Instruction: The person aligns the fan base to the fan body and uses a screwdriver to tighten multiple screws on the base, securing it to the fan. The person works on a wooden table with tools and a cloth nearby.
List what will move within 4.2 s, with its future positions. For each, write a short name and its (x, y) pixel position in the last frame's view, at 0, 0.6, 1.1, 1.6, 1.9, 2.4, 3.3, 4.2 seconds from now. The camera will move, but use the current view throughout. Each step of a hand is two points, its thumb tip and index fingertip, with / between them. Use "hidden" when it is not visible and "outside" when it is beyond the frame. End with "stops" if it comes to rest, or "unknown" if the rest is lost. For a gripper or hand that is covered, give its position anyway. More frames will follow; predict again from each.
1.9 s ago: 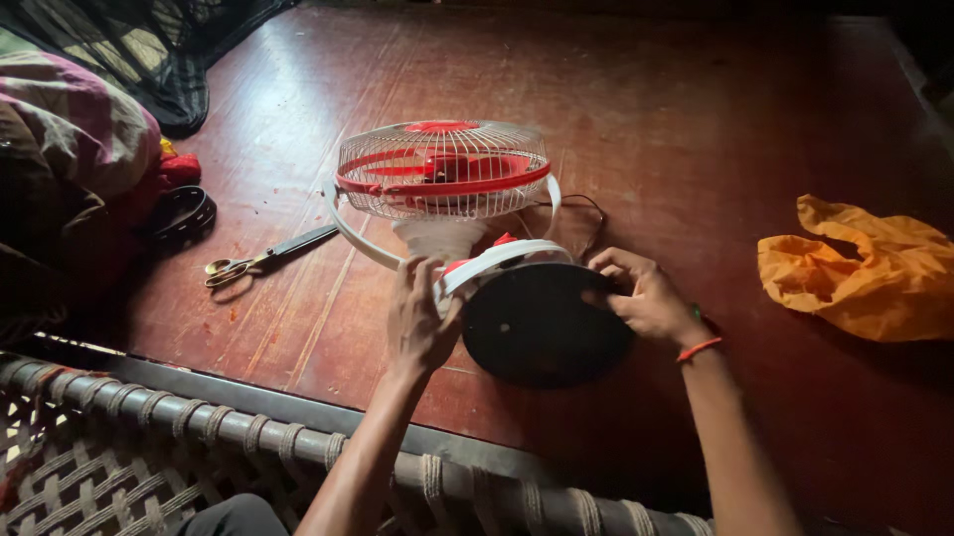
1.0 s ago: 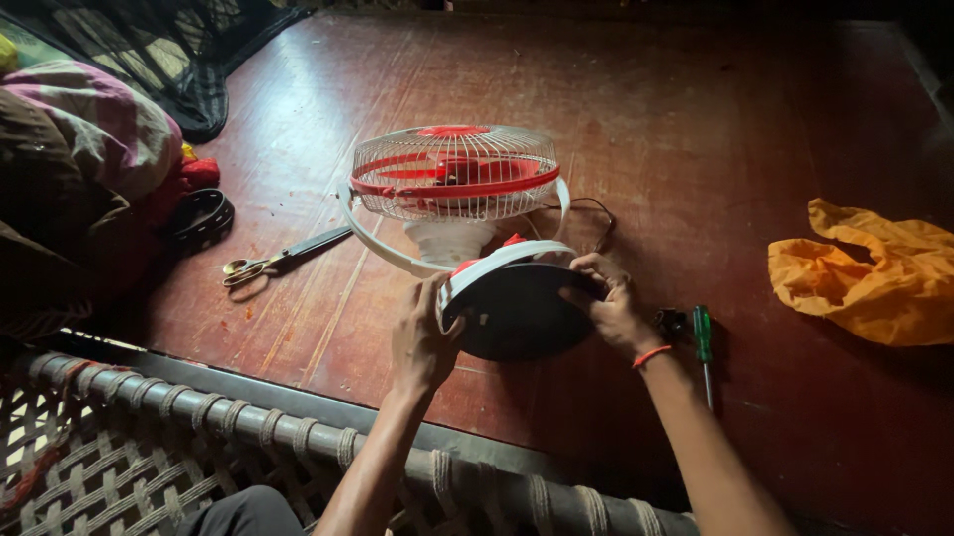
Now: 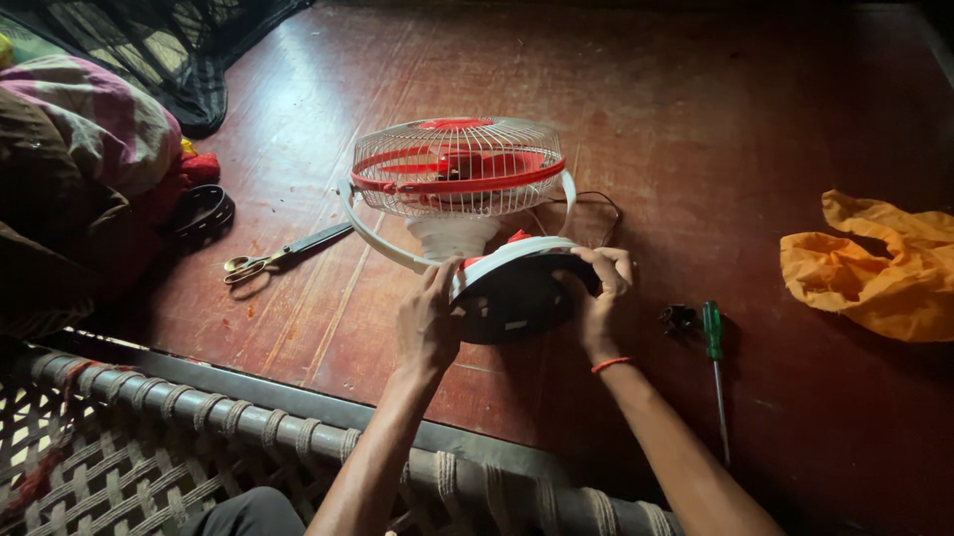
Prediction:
red and white table fan: (459, 203) (456, 203) (458, 201) (458, 200) (442, 187) (397, 190) (382, 193) (379, 190)
round black base plate: (523, 299) (517, 298) (520, 296) (524, 288) (525, 256) (537, 231) (529, 238) (530, 244)
left hand: (471, 301)/(459, 256) (478, 304)/(454, 257) (479, 300)/(455, 257) (481, 288)/(468, 254) (481, 245)/(460, 223) (484, 182)/(477, 162) (458, 174)/(450, 161) (432, 163)/(442, 172)
right hand: (555, 270)/(572, 253) (575, 273)/(611, 258) (555, 300)/(580, 285) (561, 299)/(576, 270) (570, 275)/(585, 255) (593, 255)/(613, 244) (579, 285)/(622, 217) (613, 253)/(614, 246)

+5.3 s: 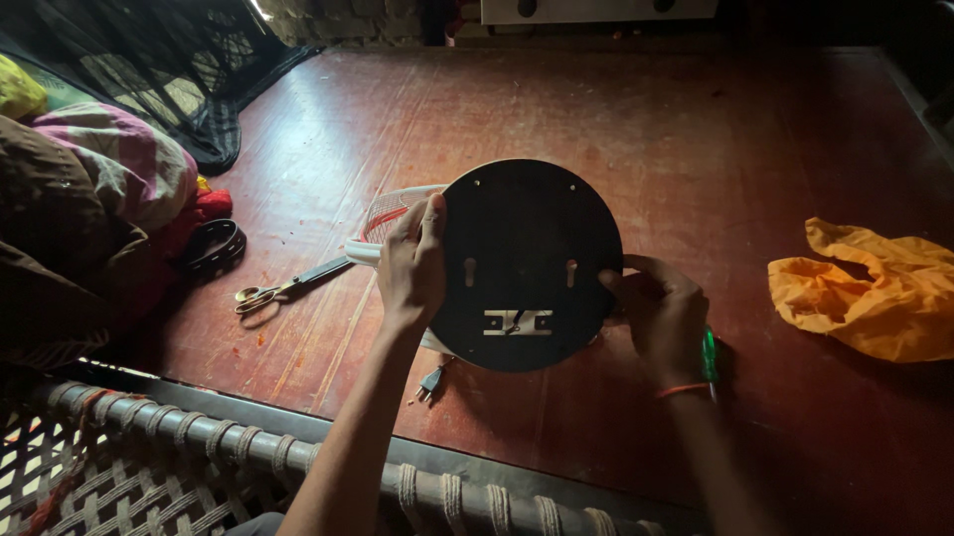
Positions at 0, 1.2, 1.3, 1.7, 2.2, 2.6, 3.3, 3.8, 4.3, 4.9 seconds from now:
left hand: (436, 197)/(445, 224) (432, 200)/(441, 202) (432, 199)/(441, 207) (432, 200)/(445, 207) (438, 203)/(445, 204) (447, 204)/(445, 202) (450, 203)/(448, 204) (494, 242)/(475, 228) (495, 244)/(478, 230) (480, 234)/(470, 223)
right hand: (606, 275)/(616, 262) (600, 275)/(616, 263) (600, 273)/(615, 264) (608, 270)/(611, 260) (606, 271)/(614, 259) (604, 268)/(616, 256) (597, 275)/(612, 276) (597, 279)/(601, 273) (604, 274)/(604, 285) (570, 311)/(562, 278)

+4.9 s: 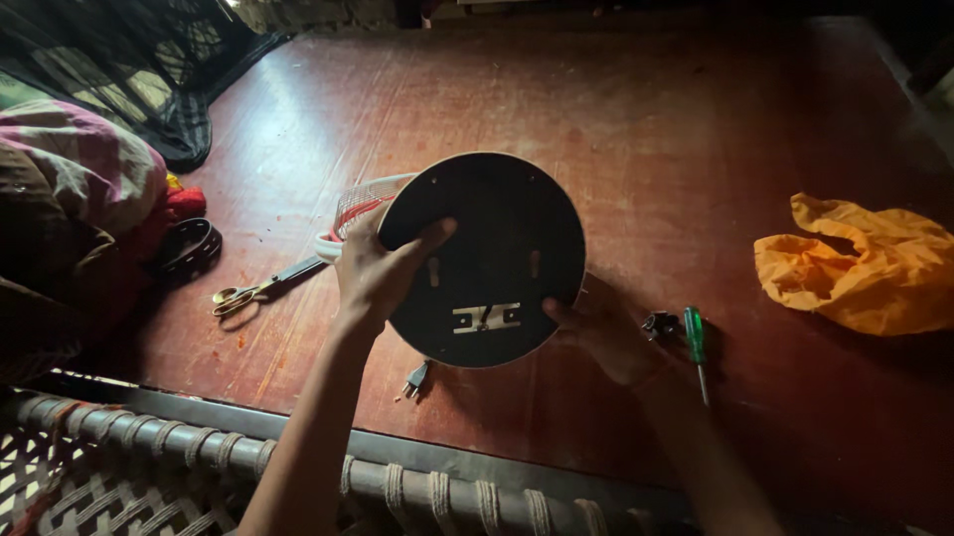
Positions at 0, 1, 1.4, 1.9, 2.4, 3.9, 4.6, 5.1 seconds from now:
red and white table fan: (364, 207) (348, 218) stops
round black base plate: (483, 261) (482, 261) (488, 269) (480, 277) stops
small black rubber foot with screw: hidden (650, 325) (594, 248) (444, 191) (443, 187) (432, 199) (447, 194) (439, 197)
right hand: (548, 301)/(541, 265) (642, 334)/(648, 328) (591, 246)/(601, 238) (455, 201)/(457, 182) (451, 199)/(453, 182) (419, 212)/(435, 194) (426, 207)/(463, 201) (433, 214)/(432, 183)

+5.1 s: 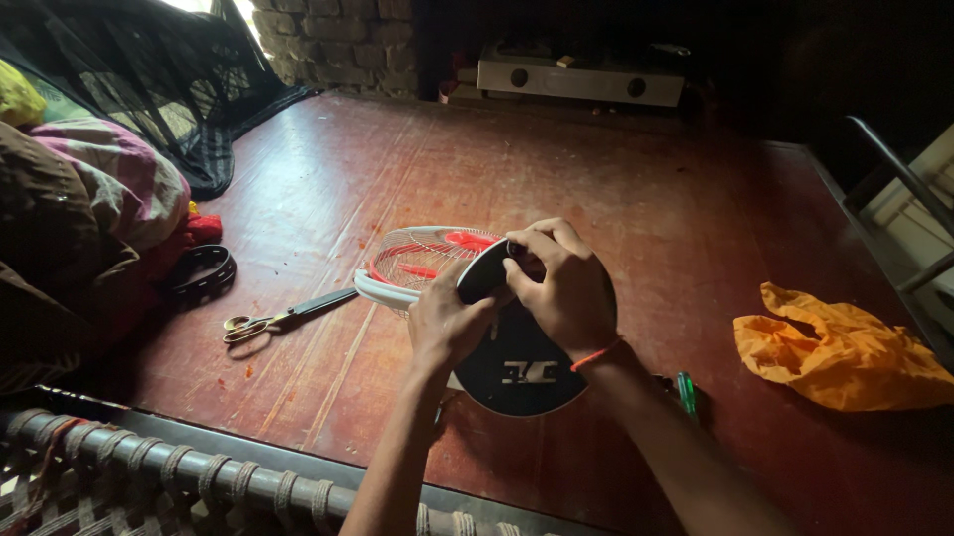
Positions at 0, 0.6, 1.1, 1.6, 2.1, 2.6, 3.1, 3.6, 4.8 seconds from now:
green-handled screwdriver: (690, 405) (690, 405) (690, 405) (690, 405) (690, 405) (690, 405) (690, 405) (690, 405) (694, 431)
right hand: (507, 262)/(511, 237) (500, 255)/(520, 241) (500, 256)/(517, 241) (501, 253)/(532, 258) (501, 250)/(515, 240) (516, 263)/(515, 240) (503, 255)/(525, 236) (500, 250)/(532, 257) (674, 417)/(688, 417)

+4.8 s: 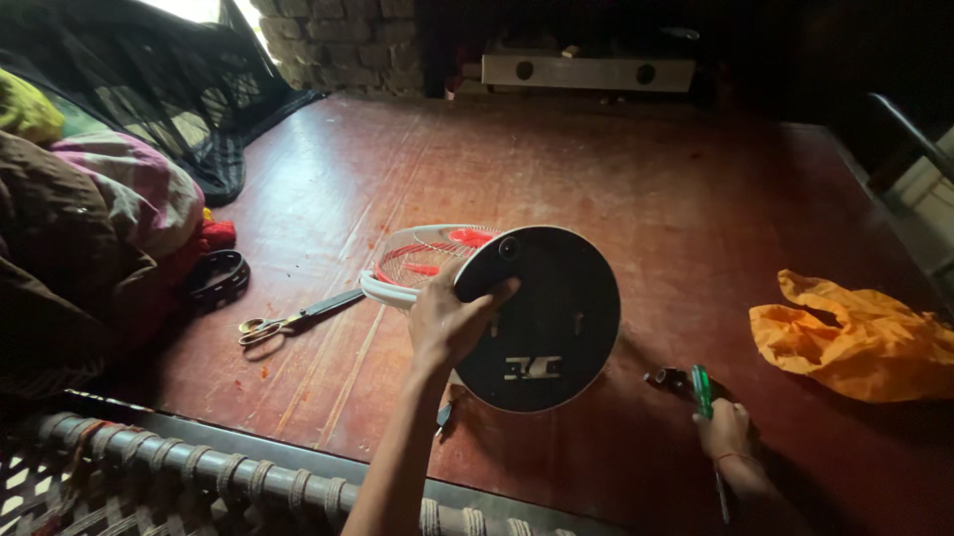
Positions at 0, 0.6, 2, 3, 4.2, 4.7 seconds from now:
green-handled screwdriver: (710, 421) (669, 259) (618, 284) (615, 300) (618, 287) (595, 289)
left hand: (516, 284)/(488, 263) (509, 281)/(494, 225) (510, 290)/(502, 235) stops
right hand: (689, 408)/(703, 408) (654, 285)/(661, 274) (614, 300)/(621, 275) (602, 312)/(676, 262) (651, 317)/(681, 294) (624, 325)/(639, 297)

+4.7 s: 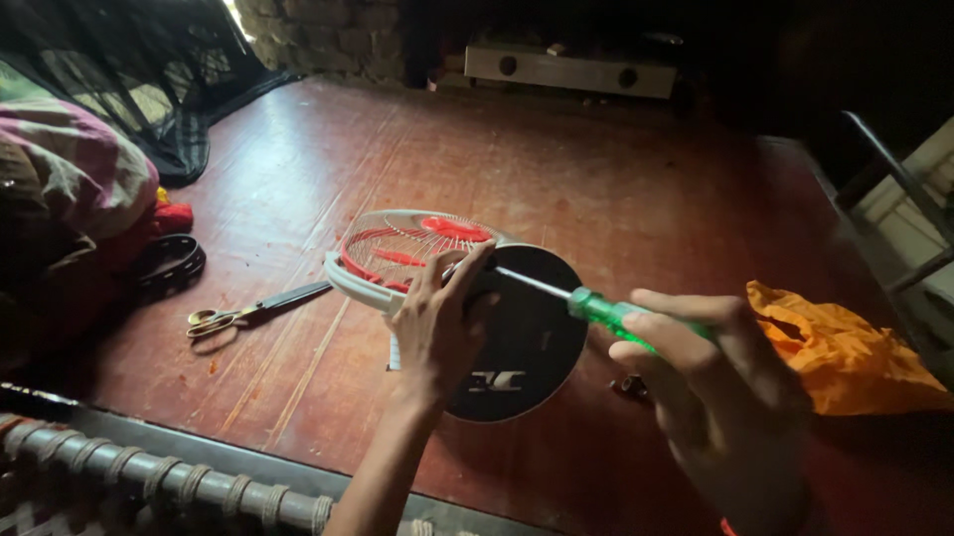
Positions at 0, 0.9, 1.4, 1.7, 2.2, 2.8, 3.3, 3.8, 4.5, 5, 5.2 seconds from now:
green-handled screwdriver: (592, 307) (589, 338) (606, 343) (598, 345) (584, 333) (573, 336) (562, 341) (584, 331) (568, 352) (581, 394) (586, 398)
small black rubber foot with screw: (490, 268) (496, 264) (497, 267) (498, 264) (492, 263) (489, 262) (491, 265) (493, 264) (491, 279) (502, 296) (504, 303)
left hand: (493, 296)/(489, 237) (499, 295)/(495, 233) (498, 293)/(496, 235) (498, 290)/(497, 230) (500, 293)/(485, 238) (498, 294)/(483, 238) (500, 299)/(486, 242) (501, 299)/(487, 243) (502, 294)/(491, 252) (503, 304)/(511, 267) (503, 309)/(512, 272)
right hand: (620, 347)/(638, 317) (644, 377)/(655, 311) (616, 369)/(658, 355) (617, 392)/(624, 363) (607, 375)/(647, 341) (584, 392)/(624, 343) (558, 401)/(599, 340) (610, 375)/(648, 360) (575, 384)/(604, 370) (607, 454)/(612, 389) (587, 444)/(609, 428)

